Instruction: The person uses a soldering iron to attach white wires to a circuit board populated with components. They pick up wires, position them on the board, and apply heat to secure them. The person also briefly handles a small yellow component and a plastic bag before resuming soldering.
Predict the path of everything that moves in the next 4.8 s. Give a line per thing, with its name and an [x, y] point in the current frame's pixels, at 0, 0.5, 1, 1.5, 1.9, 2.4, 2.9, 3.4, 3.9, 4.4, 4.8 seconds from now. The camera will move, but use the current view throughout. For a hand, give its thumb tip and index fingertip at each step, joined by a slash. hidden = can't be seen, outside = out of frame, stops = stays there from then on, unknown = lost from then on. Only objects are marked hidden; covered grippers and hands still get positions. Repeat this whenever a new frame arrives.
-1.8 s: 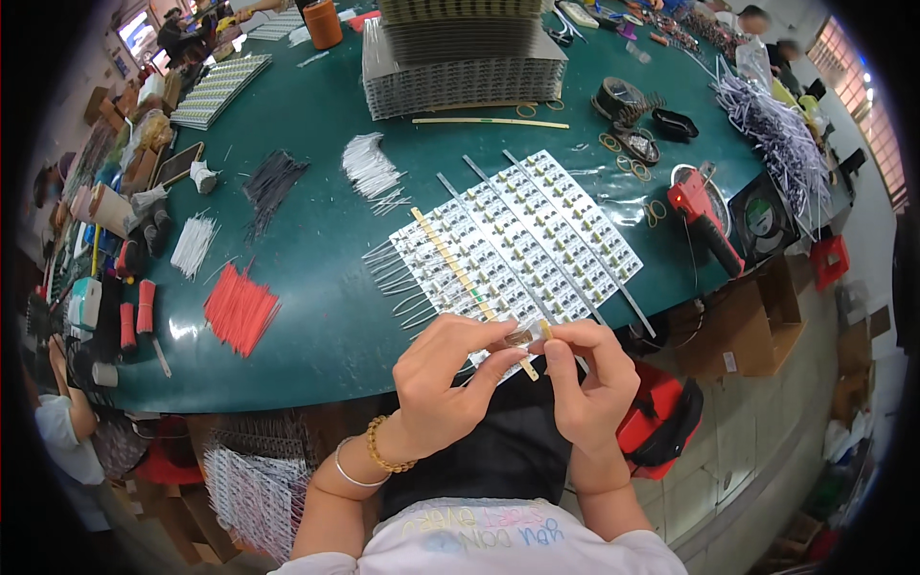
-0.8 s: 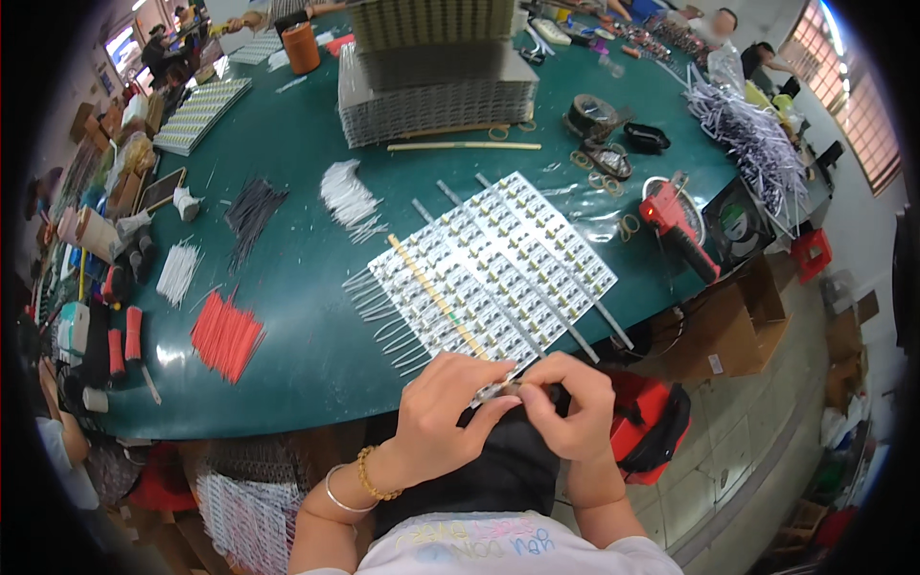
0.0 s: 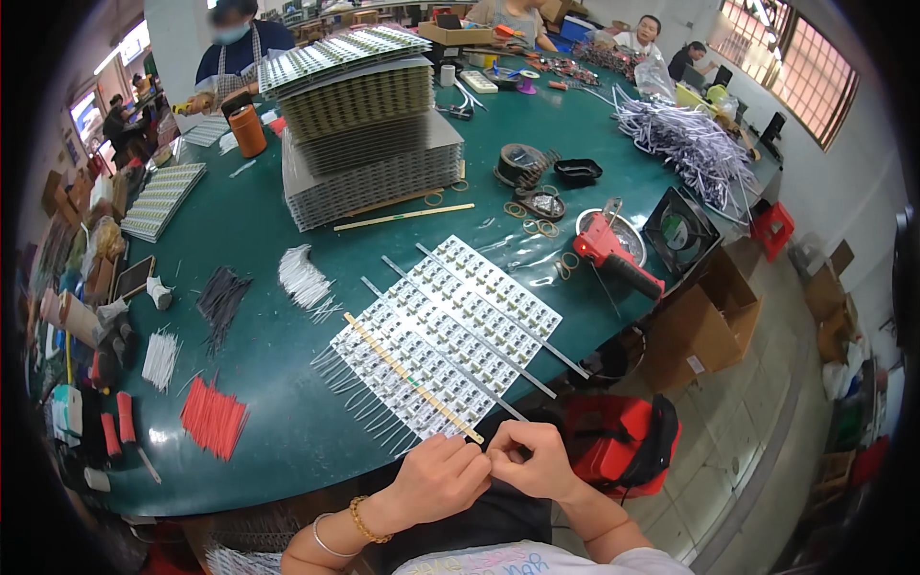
small clear plastic packet with yellow ends: [486, 450] [486, 438] [482, 433] [491, 432] [485, 434] [477, 429] [473, 431] [482, 442] [494, 459] [493, 456] [504, 465]
left hand: [484, 469]/[470, 473] [481, 450]/[477, 446] [477, 444]/[472, 432] [481, 444]/[475, 434] [471, 441]/[464, 425] [462, 440]/[462, 425] [450, 436]/[449, 428] [471, 454]/[463, 440] [485, 464]/[481, 447] [477, 459]/[477, 447] [485, 466]/[485, 459]
right hand: [488, 458]/[496, 455] [490, 444]/[494, 438] [486, 433]/[493, 433] [509, 414]/[509, 426] [500, 424]/[502, 421] [492, 424]/[495, 414] [548, 389]/[541, 397] [541, 468]/[548, 457] [494, 461]/[504, 442] [490, 460]/[504, 446] [488, 462]/[494, 452]

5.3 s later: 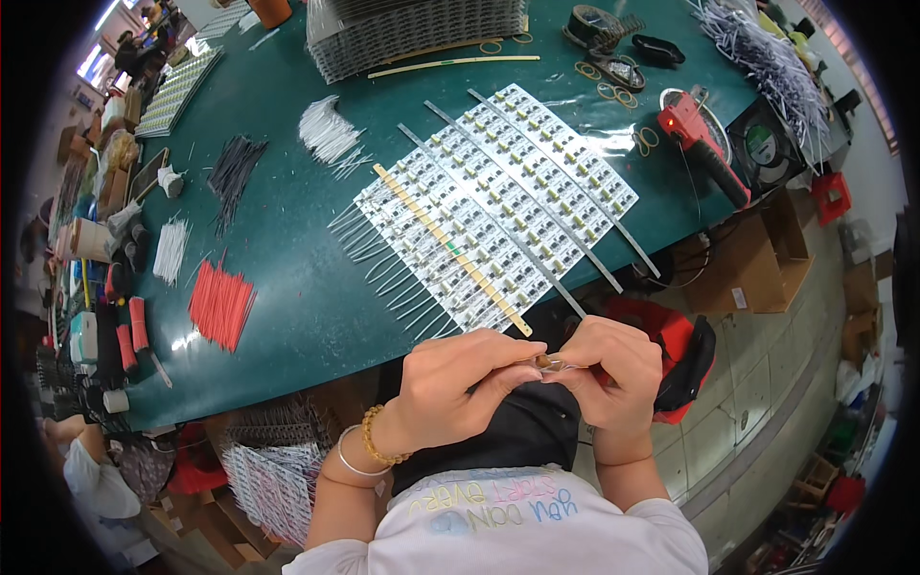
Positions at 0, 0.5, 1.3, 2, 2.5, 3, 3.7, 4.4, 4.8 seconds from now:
small clear plastic packet with yellow ends: [551, 364] [551, 375] [545, 369] [532, 332] [525, 327] [514, 324] [515, 337] [511, 362] [510, 345]
left hand: [534, 368]/[536, 342] [527, 373]/[541, 350] [518, 347]/[528, 364] [520, 341]/[524, 314] [513, 318]/[509, 314] [508, 315]/[497, 314] [491, 312]/[489, 305] [484, 325]/[487, 324] [476, 307]/[486, 309]
right hand: [538, 372]/[560, 360] [533, 388]/[555, 367] [553, 367]/[561, 357] [551, 326]/[562, 324] [542, 311]/[550, 310] [520, 307]/[533, 299] [514, 306]/[517, 311] [508, 326]/[522, 320] [503, 316]/[518, 309]

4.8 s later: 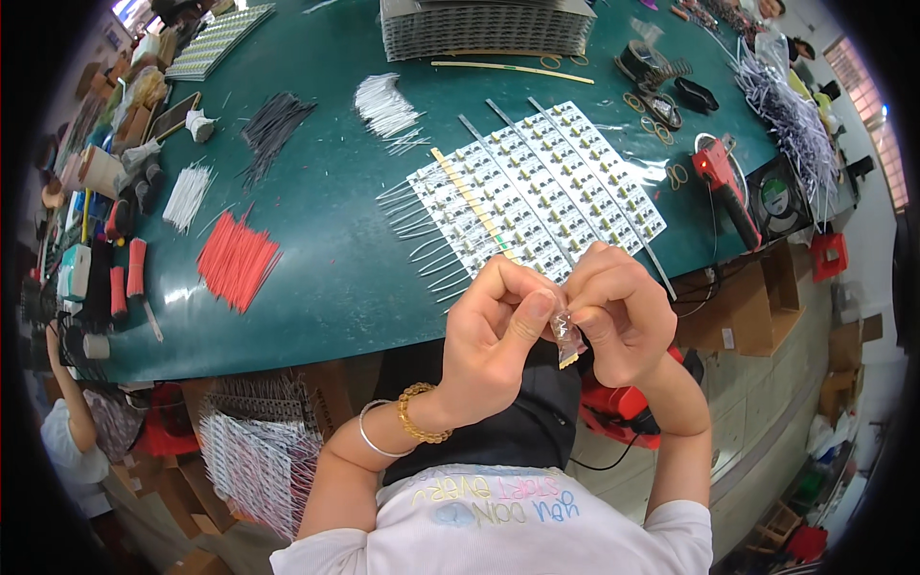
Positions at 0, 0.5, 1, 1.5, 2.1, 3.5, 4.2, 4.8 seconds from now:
small clear plastic packet with yellow ends: [566, 335] [557, 294] [538, 325] [547, 325] [538, 316] [554, 339] [566, 378] [583, 394]
left hand: [542, 295]/[545, 299] [539, 297]/[556, 301] [530, 283]/[536, 316] [525, 282]/[541, 316] [504, 264]/[542, 304] [535, 329]/[545, 313] [547, 391]/[569, 365] [581, 553]/[592, 543]
right hand: [563, 307]/[579, 302] [557, 295]/[570, 290] [549, 299]/[561, 300] [553, 302]/[564, 299] [534, 381]/[548, 394] [553, 342]/[555, 326] [572, 396]/[569, 378] [612, 543]/[609, 546]

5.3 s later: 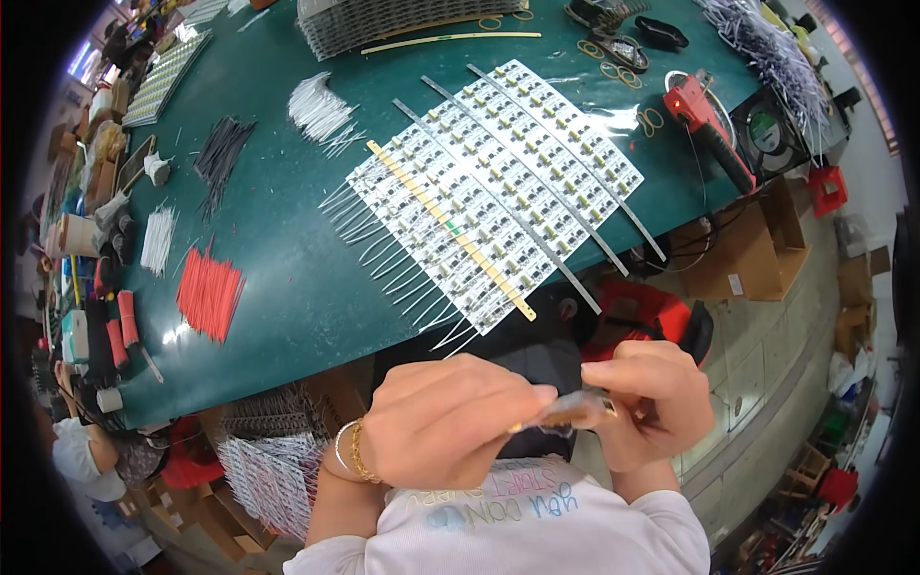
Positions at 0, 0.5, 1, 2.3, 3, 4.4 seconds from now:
small clear plastic packet with yellow ends: [568, 413] [545, 355] [542, 353] hidden hidden hidden
left hand: [504, 405]/[541, 383] [524, 370]/[536, 334] [514, 356]/[531, 327] [580, 556]/[587, 548] [579, 415]/[587, 379] outside
right hand: [555, 407]/[580, 382] [548, 356]/[570, 342] [542, 349]/[556, 331] [590, 556]/[598, 567] [697, 371]/[689, 371] [706, 265]/[708, 264]

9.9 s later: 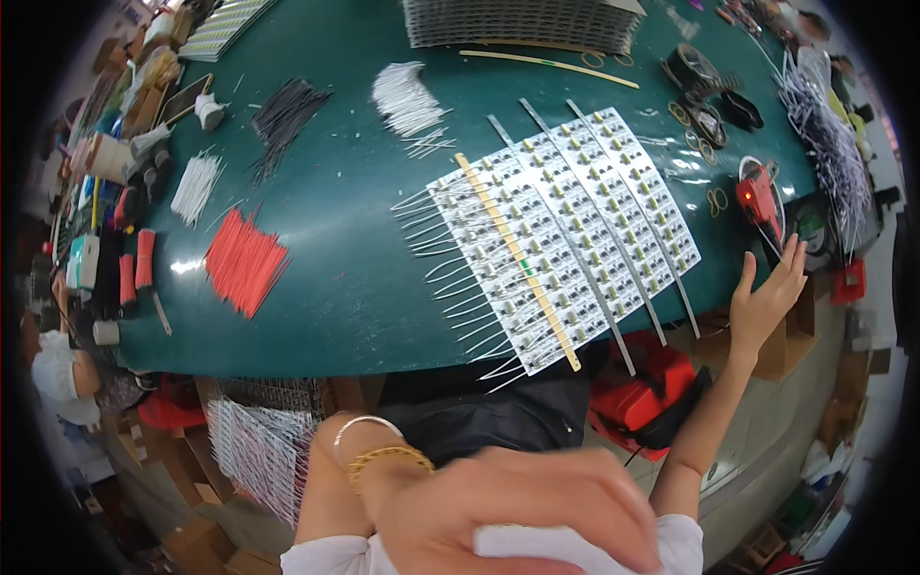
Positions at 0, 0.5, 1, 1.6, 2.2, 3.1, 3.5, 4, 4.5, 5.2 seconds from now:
red soldering gun: [759, 200] [762, 200] [824, 403] [658, 393] [668, 393] [779, 337] [773, 282] [779, 295] [773, 288] [770, 287]
bunch of short white wires: [408, 103] [408, 103] [408, 103] [408, 103] [408, 103] [408, 103] [403, 91] [405, 86] [401, 80] hidden
left hand: outside/[617, 569] outside [507, 388]/[518, 348] [534, 270]/[561, 218] [527, 278]/[555, 225] [414, 148]/[419, 123] [412, 145]/[409, 140] [403, 147]/[401, 145] [412, 126]/[408, 123] [404, 123]/[407, 121]
right hand: [756, 251]/[794, 235] [766, 234]/[781, 211] [815, 388]/[816, 351] [616, 365]/[630, 348] [617, 374]/[638, 354] [751, 324]/[762, 299] [750, 288]/[748, 255] [746, 289]/[751, 261] [740, 281]/[750, 256] [737, 278]/[744, 259]

